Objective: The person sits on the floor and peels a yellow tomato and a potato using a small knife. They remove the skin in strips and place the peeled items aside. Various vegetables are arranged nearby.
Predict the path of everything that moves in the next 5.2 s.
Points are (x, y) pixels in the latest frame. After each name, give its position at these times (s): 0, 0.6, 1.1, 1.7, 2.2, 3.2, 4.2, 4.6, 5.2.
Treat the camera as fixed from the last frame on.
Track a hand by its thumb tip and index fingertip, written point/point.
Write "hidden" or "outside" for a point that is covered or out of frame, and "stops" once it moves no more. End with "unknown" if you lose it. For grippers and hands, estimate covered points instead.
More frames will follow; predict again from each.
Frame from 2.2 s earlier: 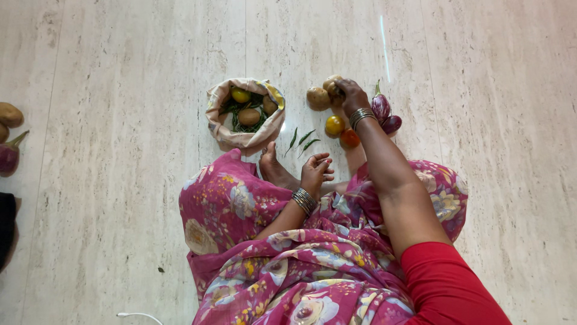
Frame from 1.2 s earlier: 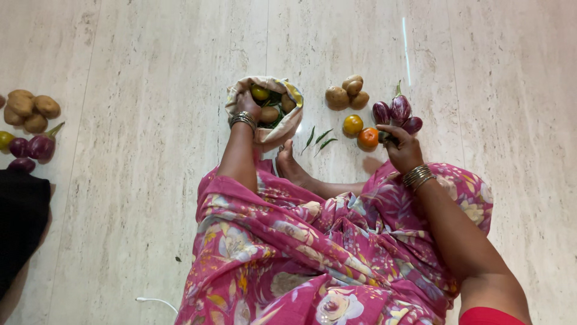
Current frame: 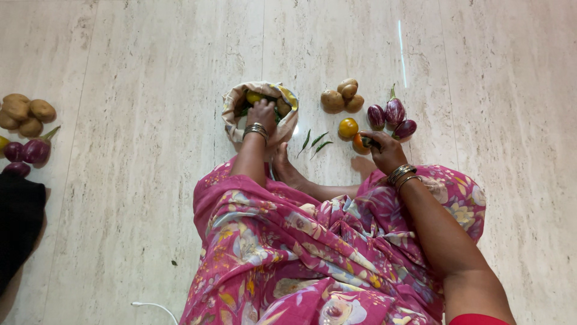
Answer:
yellow-green tomato: (253, 97) (253, 97) (253, 97) (259, 105) (260, 105) (308, 145) (309, 164) (305, 159) (310, 155)
small dark patterned cloth: (369, 142) (368, 143) (368, 143) (368, 144) (369, 143) (338, 139) (337, 143) (333, 142) (318, 145)
left hand: (271, 118)/(271, 108) (279, 127)/(282, 103) (265, 104)/(260, 110) (263, 114)/(251, 99) (263, 105)/(250, 94) (288, 128)/(306, 129) (298, 144)/(310, 145) (294, 142)/(308, 143) (298, 143)/(310, 139)
right hand: (371, 145)/(362, 131) (370, 145)/(361, 131) (369, 146)/(360, 133) (370, 147)/(362, 133) (371, 146)/(363, 132) (356, 130)/(334, 126) (341, 144)/(336, 136) (348, 137)/(334, 136) (325, 148)/(321, 140)

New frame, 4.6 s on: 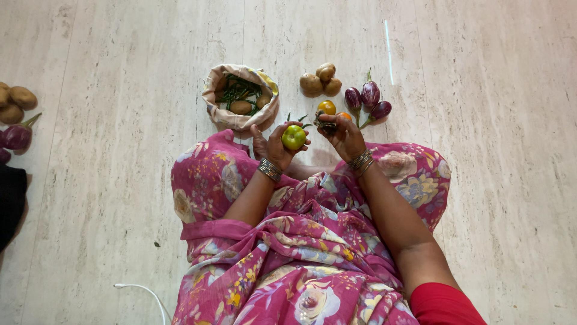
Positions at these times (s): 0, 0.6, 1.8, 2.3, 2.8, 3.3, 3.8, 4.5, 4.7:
yellow-green tomato: (293, 137) (300, 134) (304, 142) (295, 133) (300, 142) (298, 136) (296, 135) (302, 144) (295, 135)
small dark patterned cloth: (325, 124) (310, 126) (310, 137) (298, 141) (306, 136) (297, 142) (304, 136) (301, 137) (297, 140)
right hand: (341, 118)/(327, 117) (317, 129)/(313, 121) (315, 139)/(306, 129) (307, 148)/(294, 145) (316, 140)/(307, 133) (305, 149)/(294, 145) (314, 143)/(304, 140) (310, 144)/(301, 137) (309, 147)/(296, 142)

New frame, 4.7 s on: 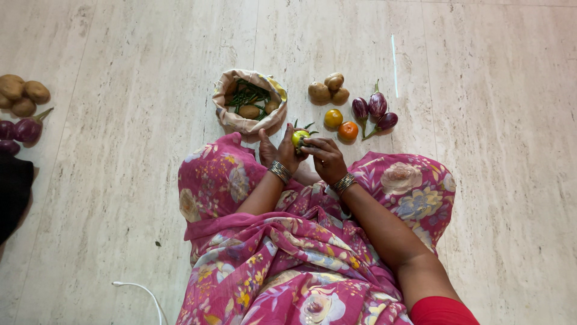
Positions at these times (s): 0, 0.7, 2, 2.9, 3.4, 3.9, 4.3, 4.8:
yellow-green tomato: (301, 140) (313, 152) (309, 150) (312, 151) (304, 140) (309, 145) (311, 146) (302, 140)
small dark patterned cloth: (304, 145) (317, 142) (313, 143) (317, 144) (308, 145) (324, 143) (318, 142) (308, 147)
left hand: (289, 124)/(304, 132) (308, 131)/(317, 143) (304, 130)/(312, 139) (309, 132)/(315, 139) (288, 127)/(306, 131) (309, 134)/(313, 136) (306, 129)/(315, 139) (292, 127)/(308, 137)
right hand: (315, 152)/(303, 147) (324, 145)/(315, 139) (320, 148)/(312, 141) (322, 147)/(316, 142) (318, 152)/(306, 147) (326, 145)/(320, 139) (326, 148)/(317, 137) (320, 152)/(309, 145)

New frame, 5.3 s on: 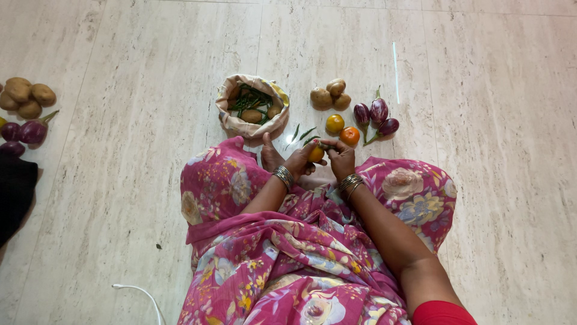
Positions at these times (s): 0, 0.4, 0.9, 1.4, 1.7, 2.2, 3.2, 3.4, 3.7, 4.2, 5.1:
yellow-green tomato: (316, 153) (307, 147) (309, 144) (309, 152) (299, 141) (315, 152) (309, 144) (317, 153) (309, 145) (306, 142) (302, 140)
small dark patterned cloth: (324, 146) (308, 152) (320, 144) (312, 144) (304, 149) (322, 143) (322, 144) (325, 144) (317, 142) (321, 146) (312, 145)
left hand: (313, 140)/(321, 151) (299, 133)/(309, 146) (300, 132)/(316, 144) (302, 135)/(313, 144) (287, 131)/(301, 135) (312, 144)/(312, 144) (303, 137)/(309, 139) (315, 146)/(319, 143) (306, 139)/(308, 136) (303, 137)/(304, 136) (296, 134)/(301, 134)
right hand: (329, 148)/(323, 141) (316, 158)/(307, 146) (327, 147)/(320, 140) (321, 154)/(310, 143) (314, 158)/(301, 152) (329, 147)/(322, 139) (329, 145)/(322, 138) (331, 146)/(324, 139) (325, 150)/(317, 138) (328, 148)/(322, 140) (320, 151)/(313, 139)

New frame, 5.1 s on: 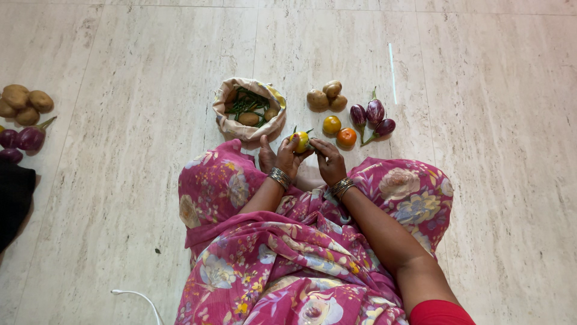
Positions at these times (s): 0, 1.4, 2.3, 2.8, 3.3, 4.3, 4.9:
yellow-green tomato: (300, 142) (307, 151) (295, 147) (307, 157) (295, 148) (295, 151) (305, 162)
small dark patterned cloth: (311, 146) (314, 148) (300, 156) (310, 150) (297, 159) (298, 157) (305, 154)
left hand: (295, 135)/(300, 135) (302, 137)/(313, 146) (284, 133)/(300, 138) (297, 138)/(310, 148) (282, 135)/(299, 138) (283, 140)/(298, 143) (297, 141)/(308, 154)
right hand: (318, 152)/(312, 140) (321, 152)/(314, 139) (313, 158)/(300, 149) (320, 154)/(310, 140) (308, 161)/(297, 151) (310, 161)/(298, 151) (310, 159)/(304, 146)

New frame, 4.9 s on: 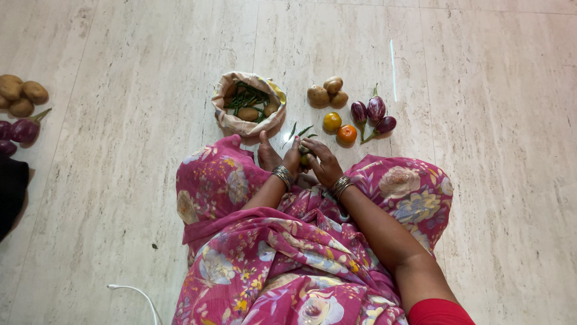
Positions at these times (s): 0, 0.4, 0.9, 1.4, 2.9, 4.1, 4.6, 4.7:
yellow-green tomato: (305, 158) (297, 147) (306, 153) (297, 148) (308, 149) (308, 151) (306, 148) (304, 148)
small dark patterned cloth: (305, 150) (305, 148) (311, 150) (302, 152) (319, 147) (319, 149) (307, 146) (307, 150)
right hand: (310, 156)/(304, 142) (311, 154)/(304, 143) (319, 152)/(308, 143) (312, 159)/(302, 155) (324, 151)/(320, 148) (324, 149)/(321, 148) (315, 156)/(306, 147) (314, 158)/(304, 149)

